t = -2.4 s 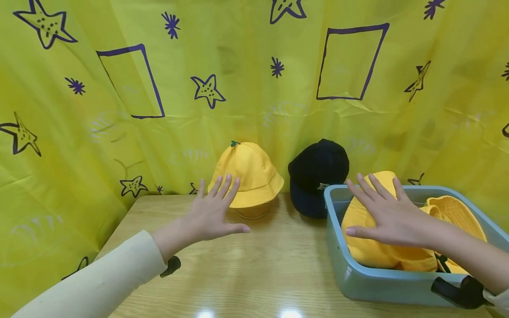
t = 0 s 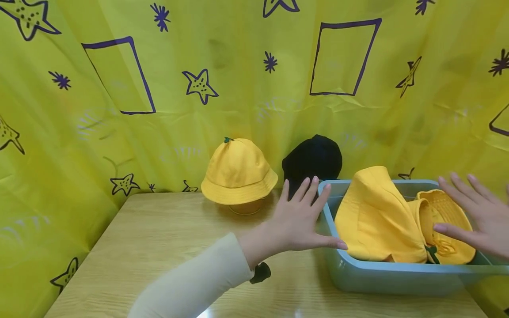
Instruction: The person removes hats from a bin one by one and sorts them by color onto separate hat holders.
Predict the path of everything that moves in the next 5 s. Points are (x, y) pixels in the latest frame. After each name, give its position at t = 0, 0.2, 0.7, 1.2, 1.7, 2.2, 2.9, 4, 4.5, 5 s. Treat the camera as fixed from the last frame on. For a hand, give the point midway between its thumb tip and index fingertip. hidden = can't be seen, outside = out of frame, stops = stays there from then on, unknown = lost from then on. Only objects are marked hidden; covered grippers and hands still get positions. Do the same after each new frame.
light blue plastic bin: (412, 243) (412, 243) (412, 243) (412, 243) (409, 242) (398, 244) (381, 246) (355, 245) (342, 246) (339, 245)
yellow bucket hat with green sprout: (376, 219) (376, 219) (376, 219) (376, 219) (379, 219) (371, 222) (355, 224) (328, 224) (314, 226) (310, 226)
yellow bucket hat with green sprout: (441, 225) (441, 225) (441, 225) (441, 225) (437, 220) (430, 221) (410, 224) (379, 219) (365, 222) (361, 228)
left hand: (342, 213) (348, 212) (360, 225) (370, 236) (368, 241) (360, 247) (340, 252) (311, 254) (300, 258) (293, 259)
right hand: (440, 200) (453, 203) (474, 222) unknown

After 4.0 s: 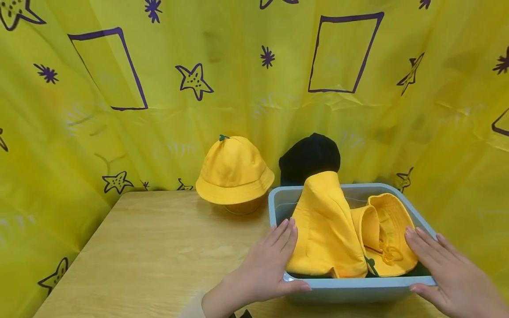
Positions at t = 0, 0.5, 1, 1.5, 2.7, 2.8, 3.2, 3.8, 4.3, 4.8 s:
light blue plastic bin: (353, 249) (339, 250) (336, 249) (331, 249) (298, 249) (295, 249) (285, 249) (274, 248) stops
yellow bucket hat with green sprout: (325, 229) (311, 230) (308, 229) (304, 230) (272, 230) (269, 230) (260, 230) (249, 229) stops
yellow bucket hat with green sprout: (384, 234) (369, 234) (367, 234) (362, 234) (329, 234) (326, 234) (317, 235) (306, 234) stops
left hand: (307, 258) (296, 262) (289, 263) (290, 269) (253, 270) (250, 270) (237, 267) (224, 265) stops
right hand: (413, 261) (400, 264) (405, 266) (398, 264) (358, 265) (355, 265) (344, 266) (329, 268) stops

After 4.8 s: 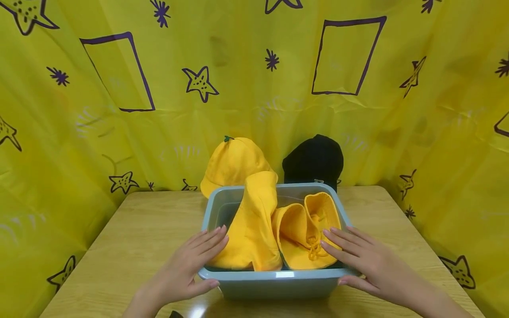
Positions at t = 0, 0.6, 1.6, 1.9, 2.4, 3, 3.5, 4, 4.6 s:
yellow bucket hat with green sprout: (252, 226) (252, 227) (252, 227) (252, 227) (253, 226) (255, 219) (273, 193) (283, 172) (277, 159)
left hand: (226, 261) (226, 260) (226, 261) (227, 261) (227, 261) (226, 261) (227, 259) (227, 259) (220, 208)
right hand: (332, 264) (326, 234) (271, 215) (266, 212) (271, 213) (281, 188) (297, 157) (312, 139) (312, 127)

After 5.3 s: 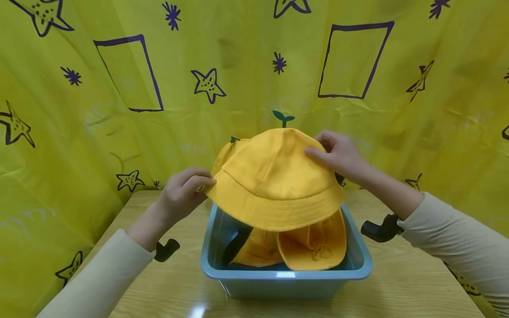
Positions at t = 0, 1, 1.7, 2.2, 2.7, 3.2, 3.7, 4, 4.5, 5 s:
yellow bucket hat with green sprout: (276, 178) (254, 167) (246, 143) (251, 127) (262, 117) (258, 70) (236, 49) (236, 78) (240, 110) (243, 132)
left hand: (217, 185) (219, 147) (198, 128) (195, 126) (199, 126) (195, 98) (188, 73) (193, 101) (204, 129) (213, 152)
right hand: (312, 151) (277, 203) (303, 167) (319, 142) (324, 130) (321, 100) (290, 85) (283, 101) (283, 126) (288, 149)

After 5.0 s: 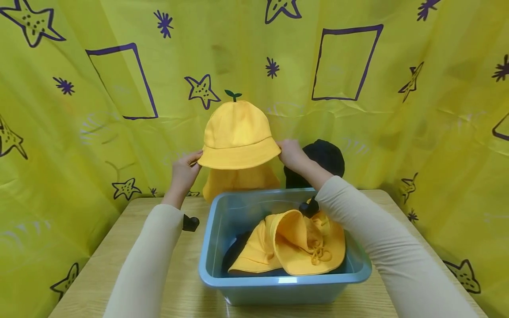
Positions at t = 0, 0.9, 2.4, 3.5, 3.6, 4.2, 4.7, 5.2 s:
yellow bucket hat with green sprout: (238, 136) (243, 164) stops
yellow bucket hat with green sprout: (306, 240) (306, 240) (306, 240) (306, 240) (306, 240) (307, 238) (293, 218) (284, 187)
left hand: (208, 157) (211, 185) (210, 204) (234, 250) stops
right hand: (283, 152) (284, 174) (290, 187) (279, 226) (279, 224) (288, 218) (291, 178) (306, 145)

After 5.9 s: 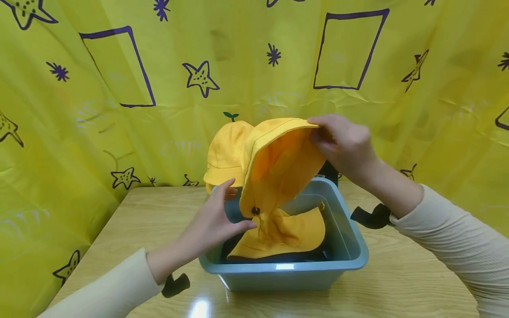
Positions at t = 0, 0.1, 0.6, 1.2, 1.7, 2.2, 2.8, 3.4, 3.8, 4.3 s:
yellow bucket hat with green sprout: (282, 164) (284, 161) (286, 149) (275, 136) (259, 111) (238, 69) (232, 73) (234, 108) (238, 134) (239, 152)
left hand: (249, 203) (251, 199) (251, 187) (223, 168) (202, 149) (189, 114) (190, 109) (199, 135) (205, 159) (206, 177)
right hand: (317, 126) (320, 124) (329, 114) (334, 117) (328, 116) (303, 93) (287, 93) (280, 122) (283, 144) (282, 162)

